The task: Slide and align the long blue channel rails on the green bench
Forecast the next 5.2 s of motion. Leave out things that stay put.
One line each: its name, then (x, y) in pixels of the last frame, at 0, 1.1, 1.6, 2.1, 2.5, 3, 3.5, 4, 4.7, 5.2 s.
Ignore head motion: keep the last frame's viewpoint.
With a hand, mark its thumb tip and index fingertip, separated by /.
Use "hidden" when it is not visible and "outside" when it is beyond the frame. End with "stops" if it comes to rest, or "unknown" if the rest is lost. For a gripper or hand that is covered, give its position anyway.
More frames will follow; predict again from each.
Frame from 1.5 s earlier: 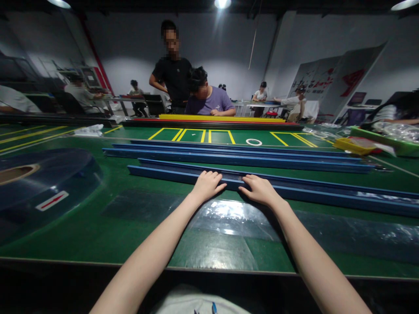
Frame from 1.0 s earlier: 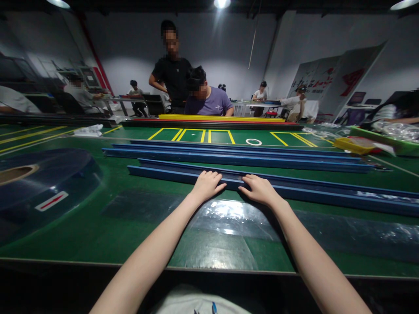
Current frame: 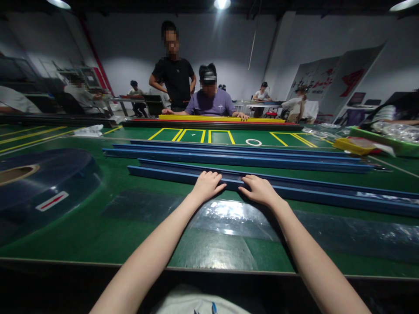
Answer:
long blue channel rail: (262, 186) (261, 186) (260, 184) (259, 184) (258, 184) (258, 189) (255, 188) (247, 187) stops
left hand: (226, 185)/(220, 180) (225, 185)/(220, 181) (221, 181)/(215, 179) (206, 173)/(202, 177) (206, 173)/(202, 178) (207, 175)/(203, 182) (205, 176)/(202, 183) (207, 175)/(203, 182) (205, 175)/(203, 181) (203, 177)/(201, 183)
right hand: (240, 187)/(241, 183) (235, 180)/(236, 181) (228, 174)/(227, 171) (224, 173)/(228, 174) (227, 173)/(231, 177) (238, 177)/(238, 179) (240, 177)/(240, 179) (240, 178)/(239, 180) (219, 179)/(219, 177) (210, 192)/(211, 175)

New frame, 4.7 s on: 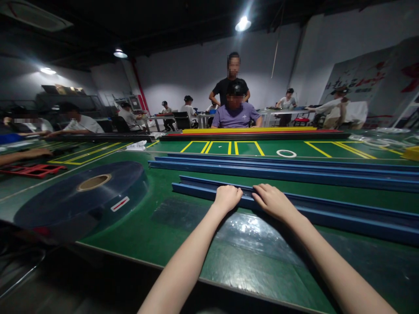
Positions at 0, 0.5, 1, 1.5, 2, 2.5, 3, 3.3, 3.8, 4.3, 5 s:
left hand: (239, 189)/(236, 195) (237, 191)/(234, 196) (229, 189)/(227, 194) (220, 189)/(218, 194) (216, 189)/(215, 194) (213, 188)/(212, 193) (212, 188)/(210, 192) (211, 188)/(210, 191) (210, 187)/(209, 191) (210, 187)/(210, 191) (207, 186)/(206, 190)
right hand: (254, 193)/(254, 191) (244, 207)/(244, 188) (246, 206)/(244, 187) (255, 209)/(254, 190) (252, 206)/(253, 191) stops

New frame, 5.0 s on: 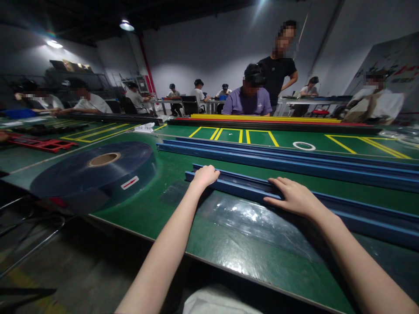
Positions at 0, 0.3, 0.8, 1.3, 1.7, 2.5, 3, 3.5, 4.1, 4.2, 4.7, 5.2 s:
right hand: (265, 197)/(267, 182) (265, 197)/(267, 182) (265, 197)/(268, 182) (264, 198)/(268, 181) (244, 187)/(247, 178) (237, 189)/(241, 176) stops

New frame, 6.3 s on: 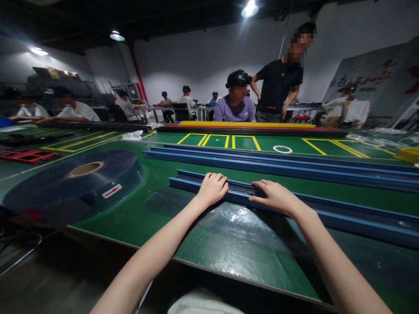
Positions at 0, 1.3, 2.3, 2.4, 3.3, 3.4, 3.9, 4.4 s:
long blue channel rail: (278, 201) (274, 193) (267, 183) (266, 181) (268, 171) (267, 169) (264, 167) (262, 163)
left hand: (228, 184)/(228, 181) (222, 186)/(222, 174) (213, 174)/(215, 165) (213, 174)/(215, 164) (213, 169)/(216, 159) (213, 169)/(216, 159) stops
right hand: (249, 196)/(249, 185) (260, 192)/(259, 181) (274, 185)/(275, 174) (273, 183)/(275, 173) (269, 177)/(269, 167) (269, 176)/(269, 166) (268, 175)/(269, 165) (266, 172)/(268, 164)

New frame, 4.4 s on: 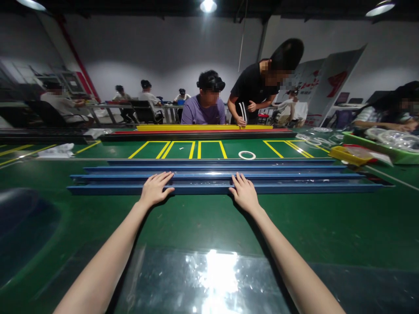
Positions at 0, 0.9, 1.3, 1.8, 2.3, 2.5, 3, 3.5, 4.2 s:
long blue channel rail: (221, 164) (221, 164) (221, 164) (217, 164) (217, 163) (216, 158) (216, 151) (224, 180) (225, 198)
left hand: (173, 187)/(174, 174) (179, 177)/(178, 169) (198, 167)/(198, 160) (206, 165)/(202, 160) (206, 166)/(202, 159) (208, 160)/(203, 150) (208, 156)/(201, 140) (216, 190)/(206, 170) (217, 208)/(208, 187)
right hand: (231, 188)/(232, 176) (225, 186)/(230, 176) (223, 166)/(224, 160) (217, 165)/(220, 162) (217, 166)/(224, 162) (219, 160)/(225, 155) (223, 156)/(230, 146) (232, 187)/(236, 172) (232, 205)/(238, 194)

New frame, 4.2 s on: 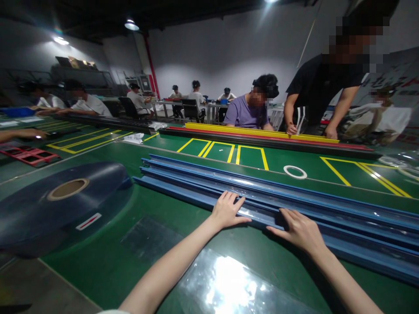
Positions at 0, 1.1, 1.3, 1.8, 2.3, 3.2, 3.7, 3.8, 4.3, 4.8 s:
long blue channel rail: (262, 215) (255, 209) (248, 208) (246, 209) (235, 209) (228, 204) (208, 198) (205, 197) (184, 191) (181, 192)
left hand: (252, 223)/(245, 198) (236, 212)/(232, 193) (228, 209)/(225, 191) (224, 203)/(223, 192) (237, 201)/(239, 197) (214, 191)/(216, 189) (245, 207)/(244, 202) (242, 206)/(241, 200) (226, 199)/(227, 196) (256, 212)/(253, 209)
right hand: (269, 226)/(279, 215) (252, 216)/(262, 205) (254, 215)/(259, 201) (269, 220)/(279, 208) (247, 207)/(253, 207) (294, 215)/(292, 221) (268, 212)/(266, 214) (270, 215)/(269, 213) (308, 227)/(302, 226) (284, 222)/(283, 223)

